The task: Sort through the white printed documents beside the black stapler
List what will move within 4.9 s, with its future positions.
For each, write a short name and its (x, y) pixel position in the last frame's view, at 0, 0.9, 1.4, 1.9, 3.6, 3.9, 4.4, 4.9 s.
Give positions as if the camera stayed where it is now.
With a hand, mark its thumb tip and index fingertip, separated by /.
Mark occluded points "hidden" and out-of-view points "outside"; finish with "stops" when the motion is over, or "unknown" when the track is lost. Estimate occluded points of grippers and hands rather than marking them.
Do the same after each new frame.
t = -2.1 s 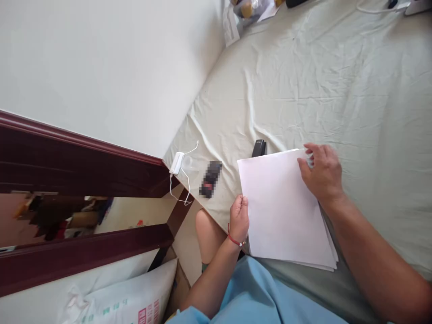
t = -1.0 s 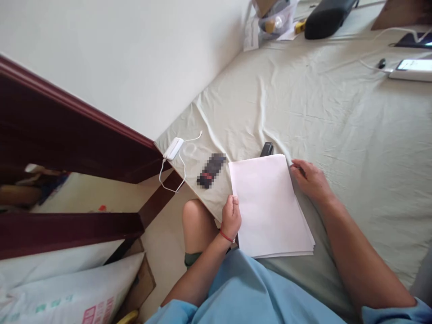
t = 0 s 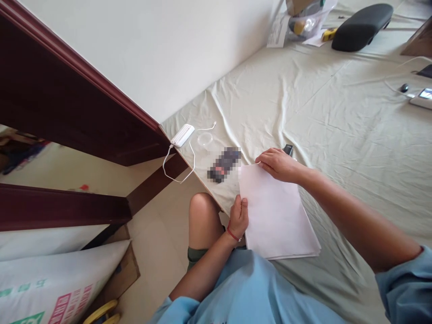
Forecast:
stack of white printed documents: (275, 212) (268, 177) (315, 248) (281, 224) (286, 203) (286, 202) (282, 207) (289, 238)
left hand: (245, 198)/(248, 203) (247, 189)/(244, 177) (267, 200)/(267, 194) unknown
right hand: (260, 164)/(258, 169) (295, 195)/(294, 201) unknown

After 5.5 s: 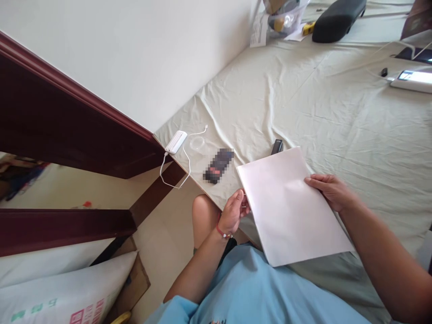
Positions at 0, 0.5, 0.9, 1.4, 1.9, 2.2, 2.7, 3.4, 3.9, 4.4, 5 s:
stack of white printed documents: (290, 207) (289, 207) (291, 209) (296, 215) (291, 224) (287, 223) (291, 220) (290, 221) (261, 216) (263, 200) (266, 184)
black stapler: (277, 148) (277, 148) (277, 148) (277, 148) (277, 148) (271, 155) (264, 158) (263, 160) (270, 148) stops
left hand: (244, 190)/(249, 198) (255, 189)/(255, 194) (256, 189)/(258, 194) (262, 183)/(257, 193) (268, 184)/(265, 189) (265, 184)/(263, 189) (267, 184)/(264, 190) (266, 184)/(264, 191) (228, 199)/(232, 200) (231, 190)/(233, 193) (240, 194)/(242, 196)
right hand: (303, 180)/(304, 184) (305, 183)/(307, 190) (308, 183)/(309, 192) (306, 188)/(308, 192) (300, 153)/(298, 149) (263, 146)/(265, 140) (260, 146)/(260, 144) (256, 146)/(256, 141) (300, 165)/(292, 165) (279, 181)/(277, 173) (290, 173)/(289, 174)

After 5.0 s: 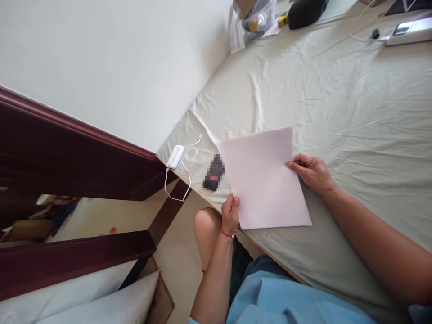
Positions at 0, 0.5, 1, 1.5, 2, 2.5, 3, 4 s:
stack of white printed documents: (264, 180) (272, 195) (271, 190) (267, 187) (272, 190) (271, 189) stops
left hand: (237, 196)/(242, 198) (242, 209)/(242, 220) (242, 207)/(243, 218) (242, 203)/(242, 214) (244, 209)/(246, 215) (244, 207)/(244, 217) stops

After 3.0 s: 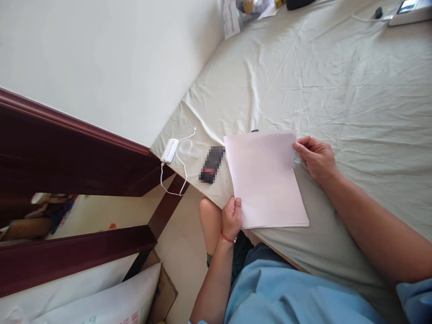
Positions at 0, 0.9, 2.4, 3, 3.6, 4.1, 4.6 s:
right hand: (293, 143)/(296, 147) (290, 148)/(294, 149) (286, 152)/(284, 155) (284, 155)/(289, 154) (286, 151)/(291, 151) (304, 188)/(301, 187) (295, 164)/(289, 168)

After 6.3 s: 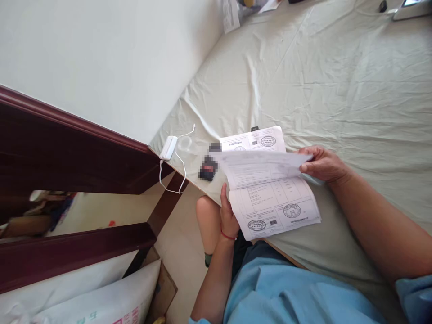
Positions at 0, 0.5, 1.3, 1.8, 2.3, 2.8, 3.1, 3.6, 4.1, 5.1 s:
stack of white printed documents: (265, 183) (266, 186) (266, 184) (267, 182) (266, 183) (268, 180) (271, 195) (263, 186) (264, 185) (266, 185)
right hand: (301, 168)/(300, 167) (301, 146)/(297, 151) (283, 155)/(285, 156) (285, 152)/(286, 151) (286, 152)/(288, 153) (302, 163)/(302, 159) (322, 204)/(313, 203) (287, 149)/(284, 143) (282, 155)/(282, 153) (282, 157)/(283, 156)

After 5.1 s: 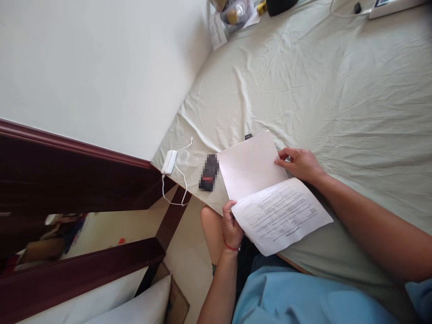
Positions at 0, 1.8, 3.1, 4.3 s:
stack of white printed documents: (264, 191) hidden (275, 214) (283, 220)
right hand: (276, 161)/(277, 160) (290, 149)/(274, 151) (275, 180)/(269, 175) (273, 165)/(269, 165)

